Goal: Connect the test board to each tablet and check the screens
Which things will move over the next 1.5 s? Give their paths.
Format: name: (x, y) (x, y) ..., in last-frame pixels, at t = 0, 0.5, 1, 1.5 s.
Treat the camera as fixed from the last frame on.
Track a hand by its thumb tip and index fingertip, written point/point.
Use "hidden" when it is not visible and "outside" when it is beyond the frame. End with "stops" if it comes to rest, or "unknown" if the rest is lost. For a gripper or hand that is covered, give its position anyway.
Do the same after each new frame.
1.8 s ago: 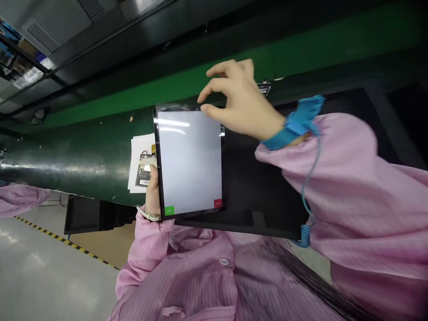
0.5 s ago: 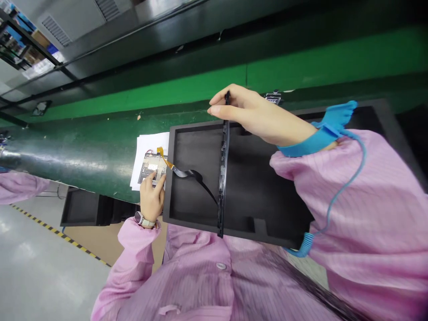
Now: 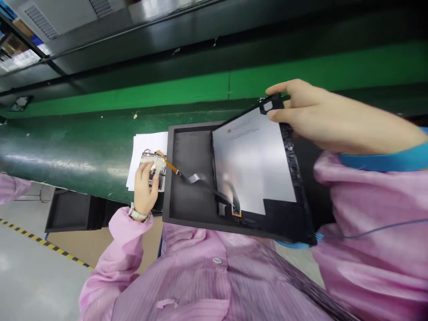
tablet screen panel with flex cable: (257, 169) (217, 166) (203, 175) (203, 175)
left hand: (156, 176)/(154, 161) (166, 163)/(165, 172) (174, 161)/(172, 164) (170, 159)/(170, 156)
right hand: (259, 117)/(257, 99) (239, 136)/(236, 124) (190, 160)/(189, 158) (175, 168)/(176, 172)

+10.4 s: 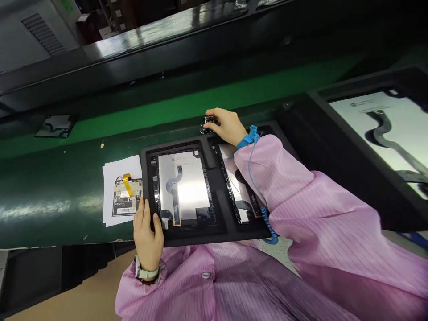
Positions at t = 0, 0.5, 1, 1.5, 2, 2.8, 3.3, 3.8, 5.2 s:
tablet screen panel with flex cable: (182, 190) (182, 190) (182, 190) (182, 190) (182, 190) (182, 190) (182, 190) (182, 190) (142, 186)
blue marker pen: hidden hidden hidden hidden (163, 144) (191, 215) (280, 202) (215, 231) (186, 207)
blue pen cap: hidden hidden hidden hidden hidden (184, 236) (173, 250) (168, 222) hidden
left hand: (154, 214)/(148, 197) (154, 214)/(148, 196) (153, 214)/(148, 197) (152, 214)/(147, 198) (153, 215)/(149, 200) (193, 235)/(194, 240) (176, 250)/(184, 255) (168, 227)/(171, 216) (142, 209)/(131, 180)
right hand: (204, 127)/(203, 115) (209, 126)/(202, 117) (210, 125)/(203, 119) (196, 130)/(192, 117) (162, 141)/(170, 144) (207, 216)/(205, 205) (253, 197)/(246, 207) (195, 221)/(203, 230) (172, 205)/(162, 193)

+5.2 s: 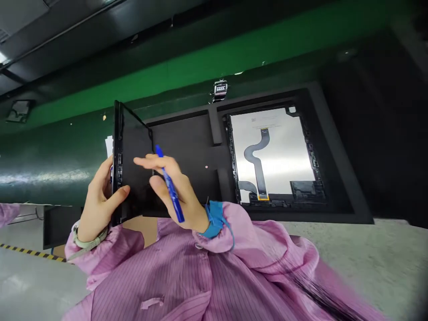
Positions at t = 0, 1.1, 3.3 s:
tablet screen panel with flex cable: (132, 160) (133, 162) (176, 168)
tablet screen panel with flex cable: (273, 155) (273, 155) (263, 142)
blue marker pen: (170, 184) (203, 198) outside
blue pen cap: hidden (110, 173) (220, 138)
left hand: (132, 182)/(122, 153) (125, 183)/(117, 156) (249, 144)/(229, 108)
right hand: (154, 180)/(147, 168) (184, 188)/(179, 185) (391, 207)/(352, 179)

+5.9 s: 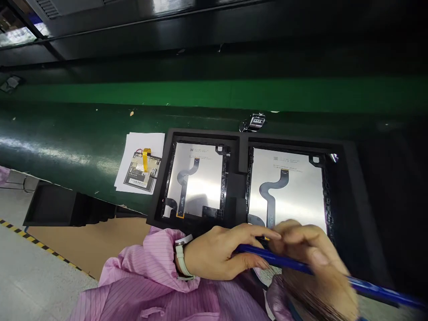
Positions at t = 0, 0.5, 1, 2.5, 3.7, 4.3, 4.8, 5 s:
blue marker pen: (314, 270) (288, 230) (196, 126) hidden hidden hidden hidden hidden
blue pen cap: (251, 251) (208, 221) (190, 124) hidden hidden hidden hidden hidden
left hand: (277, 269)/(281, 244) (210, 226)/(208, 182) (144, 159)/(153, 155) (170, 165)/(167, 172) (177, 170)/(168, 177) (167, 166)/(166, 167) (148, 189)/(155, 178) (146, 189)/(154, 178)
right hand: (303, 238)/(289, 251) (225, 196)/(213, 195) (201, 126)/(204, 130) (174, 174)/(177, 179) (174, 175)/(178, 181) (177, 182)/(181, 170) (220, 213)/(226, 196) (218, 213)/(225, 196)

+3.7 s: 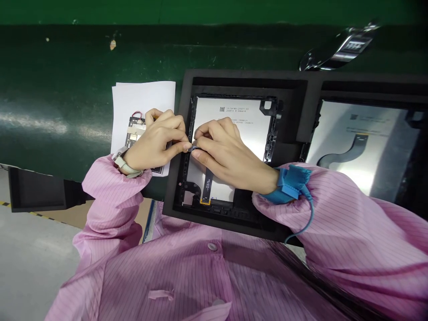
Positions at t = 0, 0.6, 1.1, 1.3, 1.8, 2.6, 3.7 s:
tablet screen panel with flex cable: (229, 153) (229, 153) (229, 153) (229, 153) (229, 153) (166, 159) (175, 137)
left hand: (197, 143)/(180, 152) (182, 139)/(178, 139) (152, 170)/(158, 154) (149, 170)/(157, 154) (182, 201)/(186, 182) (133, 142)/(146, 106) (105, 154)/(112, 160)
right hand: (192, 152)/(194, 156) (209, 167)/(205, 143) (264, 201)/(265, 174) (258, 198)/(261, 173) (247, 185)/(260, 160) outside/(147, 199) (228, 214)/(231, 137)

